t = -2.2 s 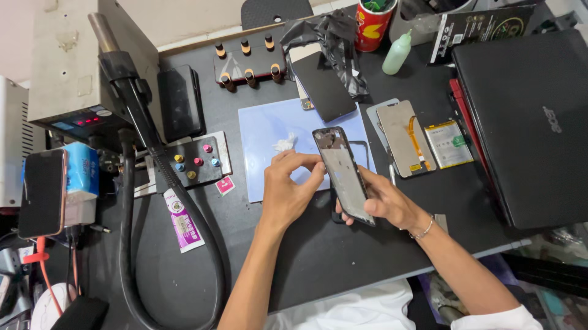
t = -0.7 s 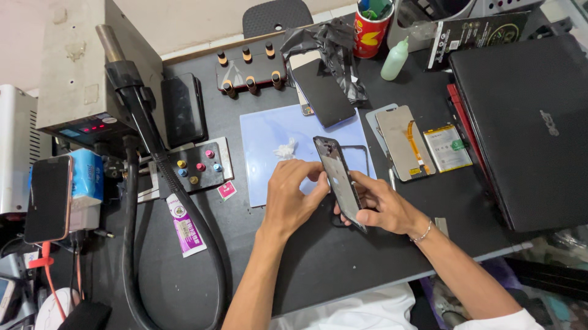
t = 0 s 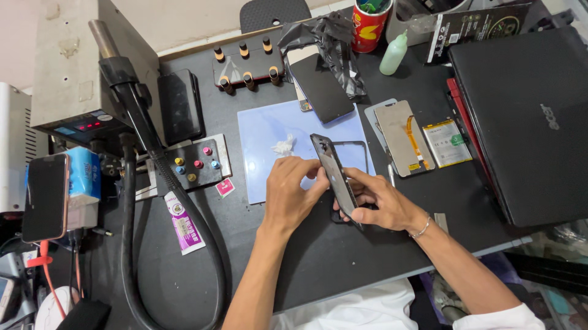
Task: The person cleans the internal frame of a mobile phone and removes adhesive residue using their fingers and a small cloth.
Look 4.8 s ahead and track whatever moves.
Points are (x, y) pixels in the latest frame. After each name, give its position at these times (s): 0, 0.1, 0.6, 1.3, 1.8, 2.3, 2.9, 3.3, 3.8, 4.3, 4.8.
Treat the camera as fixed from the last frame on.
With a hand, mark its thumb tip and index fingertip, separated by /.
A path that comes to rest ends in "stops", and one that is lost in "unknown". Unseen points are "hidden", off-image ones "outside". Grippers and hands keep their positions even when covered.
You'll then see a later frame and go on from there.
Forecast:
left hand: (324, 172)/(319, 168) (323, 171)/(319, 167) (323, 172)/(320, 166) (317, 163)/(316, 160) (320, 170)/(321, 157) (317, 164)/(317, 160) stops
right hand: (353, 217)/(332, 173) (355, 216)/(332, 175) (363, 210)/(334, 174) (368, 206)/(332, 171) (366, 206)/(333, 169) (371, 206)/(332, 175) (363, 208)/(331, 177) (362, 212)/(332, 177) (354, 217)/(331, 179) (355, 215)/(333, 175) (366, 209)/(334, 168)

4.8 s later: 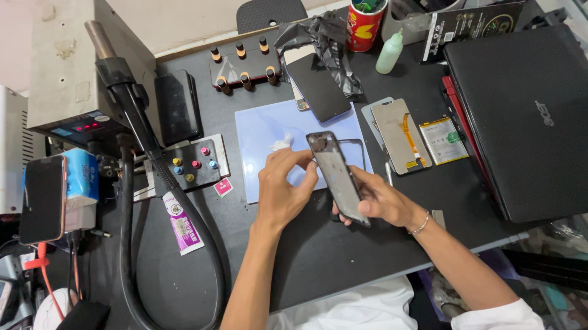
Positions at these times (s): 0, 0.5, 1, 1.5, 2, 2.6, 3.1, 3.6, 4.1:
left hand: (313, 164)/(312, 156) (320, 174)/(316, 153) (314, 169)/(313, 152) (317, 171)/(314, 154) (317, 172)/(314, 155) (319, 175)/(314, 156) (311, 168)/(310, 160) (313, 170)/(311, 161) (309, 161)/(310, 158)

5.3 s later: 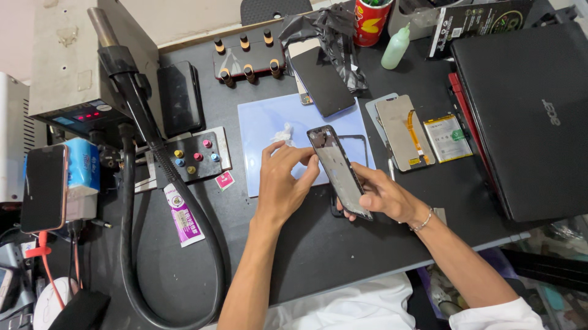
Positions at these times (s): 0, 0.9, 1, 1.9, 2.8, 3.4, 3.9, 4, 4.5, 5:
left hand: (315, 159)/(315, 156) (317, 162)/(317, 152) (318, 161)/(317, 152) (316, 160)/(316, 157) (318, 160)/(319, 153) (316, 156)/(315, 153) (317, 159)/(315, 145) (320, 161)/(317, 144) (317, 157)/(315, 153) (316, 158)/(315, 153)
right hand: (362, 199)/(332, 175) (364, 201)/(333, 166) (360, 205)/(334, 173) (360, 204)/(334, 170) (365, 202)/(333, 162) (364, 200)/(332, 169) (364, 203)/(334, 169) (365, 202)/(334, 164) (364, 202)/(332, 167) (362, 204)/(332, 173)

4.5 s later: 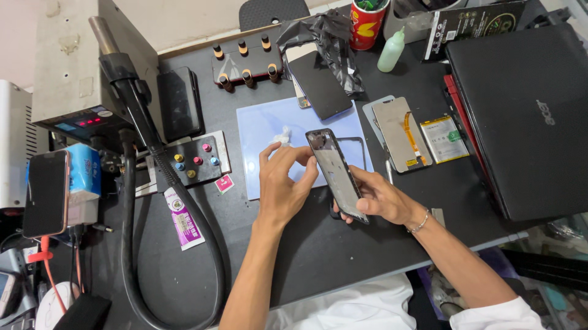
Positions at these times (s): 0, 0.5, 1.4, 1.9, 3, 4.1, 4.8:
right hand: (360, 204)/(328, 170) (358, 207)/(329, 176) (363, 206)/(328, 170) (362, 207)/(329, 171) (352, 217)/(329, 177) stops

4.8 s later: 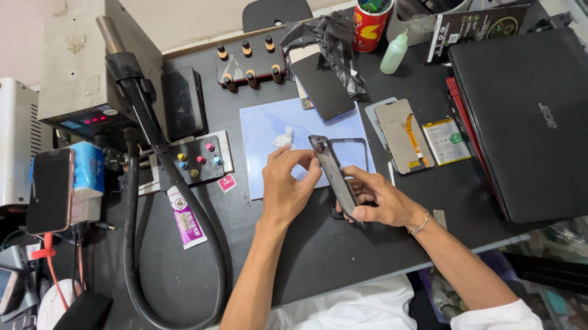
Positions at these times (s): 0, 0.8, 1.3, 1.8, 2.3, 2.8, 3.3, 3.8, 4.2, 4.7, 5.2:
black phone frame with exposed grey metal plate: (335, 181) (335, 180) (339, 176) (338, 180) (338, 180) (337, 182) (341, 177) (340, 178) (342, 176) (342, 176) (349, 167)
left hand: (317, 159)/(316, 157) (318, 160)/(317, 160) (319, 165)/(317, 157) (314, 157)/(312, 157) (316, 163)/(315, 155) (313, 157)/(312, 159) (314, 161)/(314, 156) (309, 155)/(308, 152) (307, 152)/(305, 149) (305, 152)/(303, 150) (296, 149)/(296, 141)
right hand: (354, 214)/(333, 175) (352, 214)/(333, 177) (361, 209)/(333, 173) (360, 212)/(335, 172) (358, 212)/(333, 178) (357, 214)/(331, 180) (366, 206)/(335, 169) (364, 209)/(335, 179) (369, 203)/(336, 178) (371, 203)/(336, 177) (382, 182)/(343, 180)

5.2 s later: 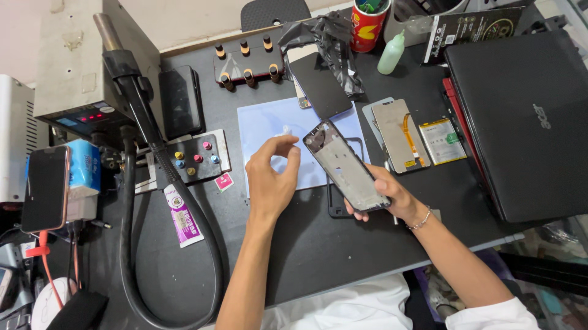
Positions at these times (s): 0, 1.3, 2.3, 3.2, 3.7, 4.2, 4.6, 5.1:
black phone frame with exposed grey metal plate: (346, 167) (350, 148) (374, 171) (372, 174) (365, 187) (366, 185) stops
left hand: (294, 149)/(294, 140) (296, 151)/(300, 154) (316, 161)/(324, 163) (320, 167)/(320, 162) (320, 166)/(318, 167) (321, 169)/(317, 168) (314, 166)/(317, 160) (321, 167)/(320, 166)
right hand: (379, 182)/(340, 179) (386, 160)/(359, 157) (342, 190)/(360, 138) (341, 188)/(359, 149) (336, 196)/(353, 161) (336, 195)/(354, 158) (338, 193)/(362, 154) (338, 191)/(358, 159)

